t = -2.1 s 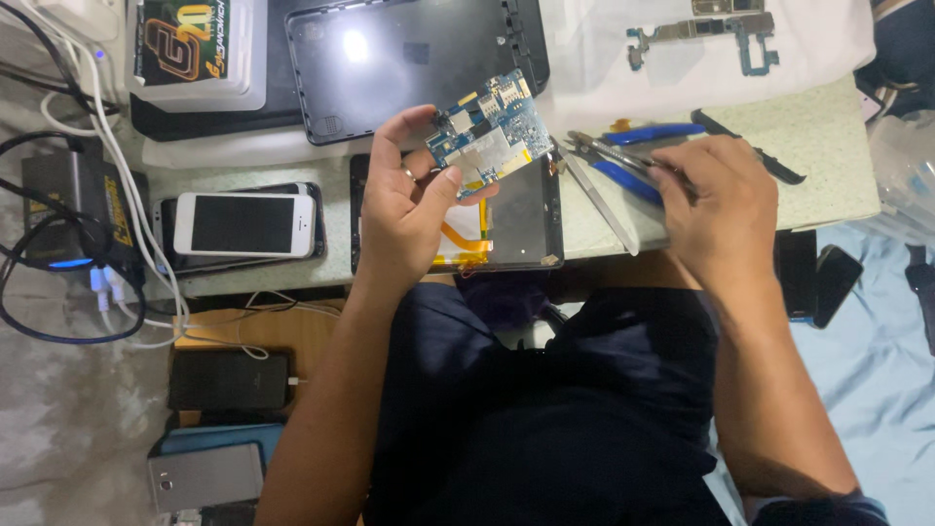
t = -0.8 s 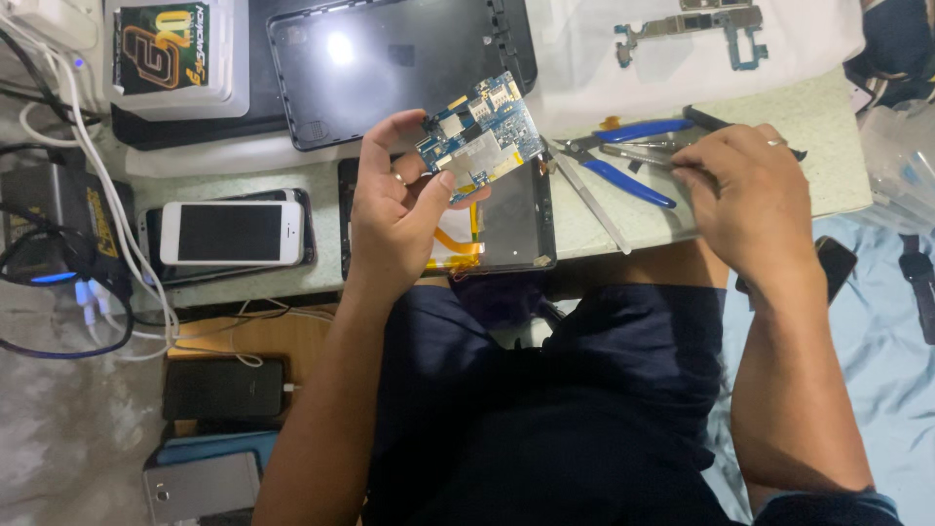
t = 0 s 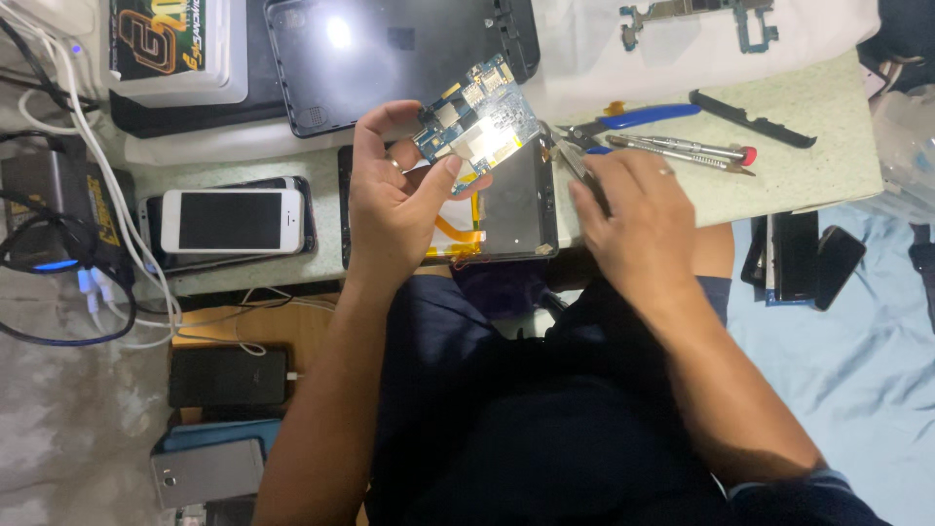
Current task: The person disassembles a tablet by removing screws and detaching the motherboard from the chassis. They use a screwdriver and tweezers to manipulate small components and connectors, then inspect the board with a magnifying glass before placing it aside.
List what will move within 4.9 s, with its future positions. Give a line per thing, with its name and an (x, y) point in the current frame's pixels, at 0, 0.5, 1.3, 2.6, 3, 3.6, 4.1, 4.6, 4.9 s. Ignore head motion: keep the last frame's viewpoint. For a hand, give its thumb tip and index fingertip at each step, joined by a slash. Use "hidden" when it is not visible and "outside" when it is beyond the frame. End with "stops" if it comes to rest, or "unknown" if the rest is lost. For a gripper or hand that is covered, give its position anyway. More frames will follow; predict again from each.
curved metal tweezers: (573, 164) (609, 153) (665, 143) (527, 180) (526, 179) (519, 182) stops
left hand: (451, 160)/(416, 106) (453, 159)/(418, 108) (454, 164)/(418, 106) (442, 164)/(416, 97) (443, 163)/(417, 95) (443, 159)/(414, 91) stops
right hand: (580, 186)/(590, 165) (634, 185)/(642, 164) (654, 177)/(672, 150) (530, 197)/(521, 187) (533, 198)/(522, 189) (540, 205)/(514, 191) (538, 206)/(508, 196) (535, 206)/(504, 197) (539, 207)/(513, 193)

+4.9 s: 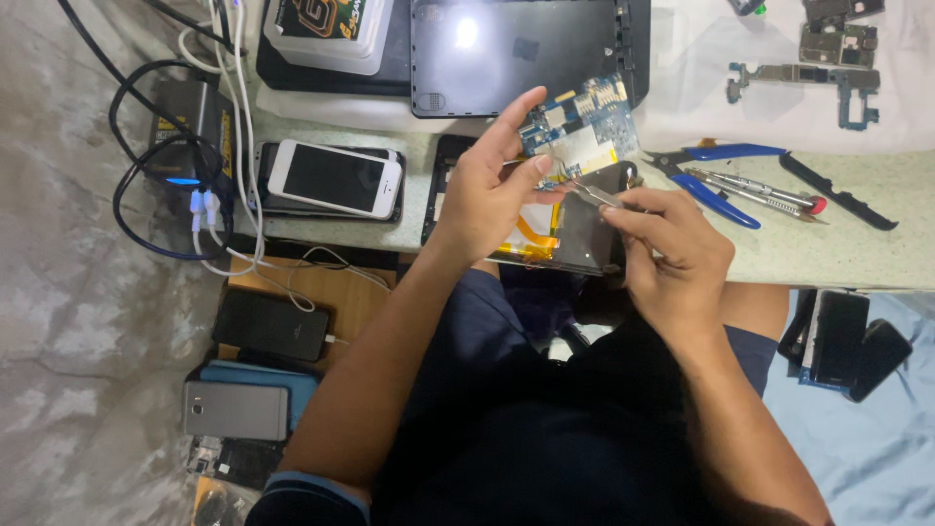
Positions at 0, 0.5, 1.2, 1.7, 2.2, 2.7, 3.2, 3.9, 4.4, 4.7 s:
blue tablet motherboard: (579, 131) (588, 139) (592, 147) (592, 153) (594, 153) (592, 155) (597, 158) (593, 162) (591, 157) (589, 151)
metal shield plate: (581, 149) (584, 156) (587, 163) (586, 169) (587, 169) (586, 171) (590, 172) (587, 178) (586, 172) (584, 167)
left hand: (549, 158)/(540, 87) (556, 162)/(551, 95) (557, 172)/(559, 91) (555, 176)/(559, 99) (555, 174)/(560, 98) (556, 182)/(560, 101) (563, 194)/(570, 102) (558, 182)/(570, 108) (561, 178)/(563, 105) (559, 171)/(556, 98)

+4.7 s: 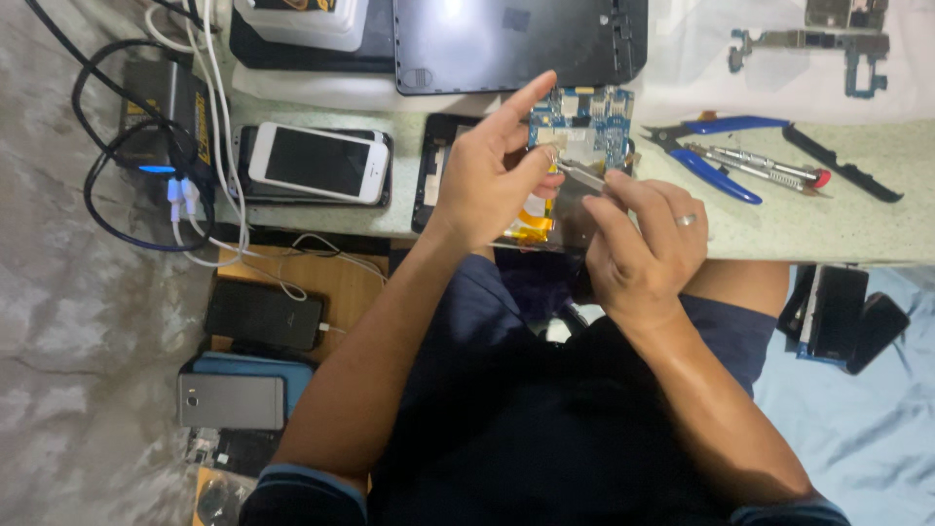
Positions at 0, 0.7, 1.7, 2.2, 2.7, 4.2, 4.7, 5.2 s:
curved metal tweezers: (589, 180) (591, 177) (609, 155) (647, 163) (591, 146) (620, 188) (609, 191) (599, 190)
left hand: (551, 150)/(547, 71) (551, 146)/(543, 71) (567, 170)/(576, 92) (559, 155)/(560, 74) (564, 169)/(560, 79) (556, 136)/(556, 84) (550, 136)/(548, 85) (547, 136)/(543, 88)
right hand: (608, 199)/(594, 196) (603, 204)/(593, 201) (652, 158)/(637, 146) (628, 188)/(636, 159) (580, 154)/(587, 135) (637, 203)/(650, 189) (623, 212)/(632, 207) (614, 209)/(623, 195)

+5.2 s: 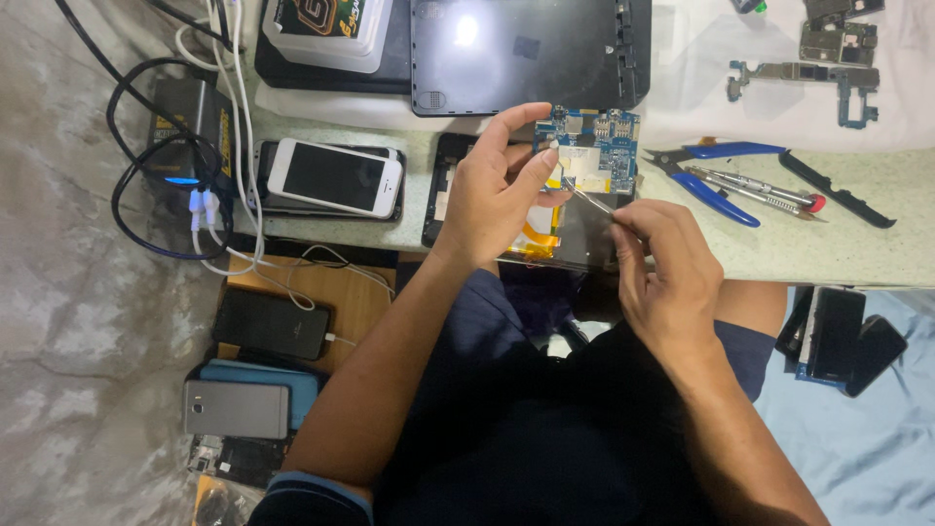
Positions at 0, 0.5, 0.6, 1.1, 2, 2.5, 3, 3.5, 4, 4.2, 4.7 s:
curved metal tweezers: (602, 207) (598, 212) (597, 210) (601, 224) (596, 217) (592, 212) (601, 218) (594, 159) (683, 153) (742, 153) (781, 183)
metal shield plate: (583, 167) (584, 167) (584, 163) (584, 163) (586, 165) (585, 163) (581, 160) (615, 161) (654, 163) (701, 170) (723, 188)
right hand: (616, 225)/(625, 212) (609, 226)/(612, 205) (607, 226)/(612, 206) (600, 231)/(619, 225) (595, 223)/(611, 224) (594, 223)/(614, 218) (594, 224)/(620, 217) (567, 194)/(580, 146) (629, 184)/(649, 144) (676, 183)/(701, 147) (719, 198)/(747, 175)

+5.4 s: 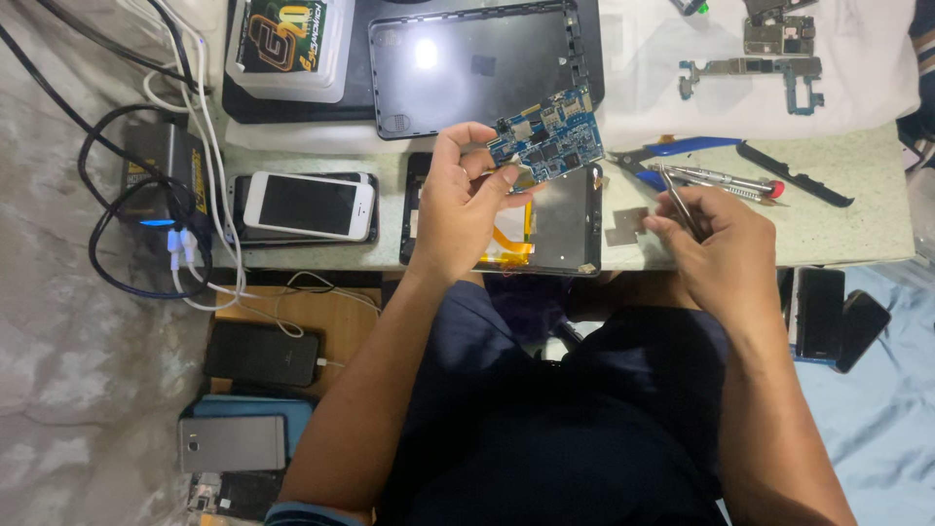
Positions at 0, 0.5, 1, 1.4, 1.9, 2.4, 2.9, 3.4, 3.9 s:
blue tablet motherboard: (549, 136) (554, 138) (552, 136) (551, 139) (551, 141) (552, 144) (550, 149) (559, 160) (560, 161)
curved metal tweezers: (682, 206) (651, 159) (643, 133) (644, 132) (644, 132) (634, 132) (629, 137) (630, 160) (621, 163)
left hand: (510, 168)/(496, 136) (512, 169)/(497, 138) (514, 170)/(499, 135) (514, 168)/(499, 133) (517, 172)/(500, 137) (521, 173)/(503, 137) (522, 171)/(504, 135) (516, 167)/(518, 126) (523, 173)/(522, 128)
right hand: (653, 221)/(664, 204) (613, 175)/(615, 156) (602, 154)/(597, 145) (605, 156)/(596, 151) (605, 154)/(595, 152) (591, 156)/(588, 149) (591, 158)/(583, 159) (587, 182)/(585, 194) (584, 183)/(581, 191)

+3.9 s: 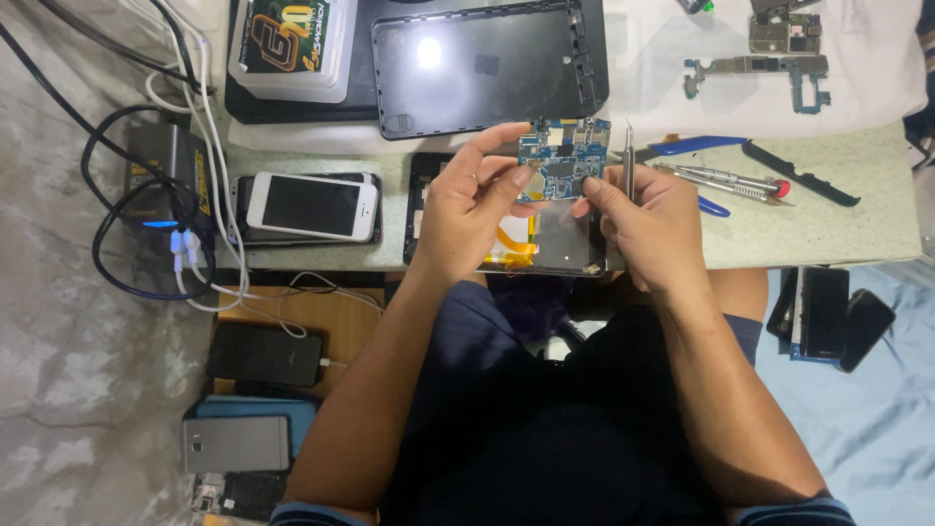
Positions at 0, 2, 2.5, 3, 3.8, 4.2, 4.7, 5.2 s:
curved metal tweezers: (630, 164) (714, 152) stops
left hand: (527, 172)/(525, 126) (519, 159)/(520, 117) (519, 157)/(520, 118) (522, 165)/(519, 126) (520, 175)/(517, 134) stops

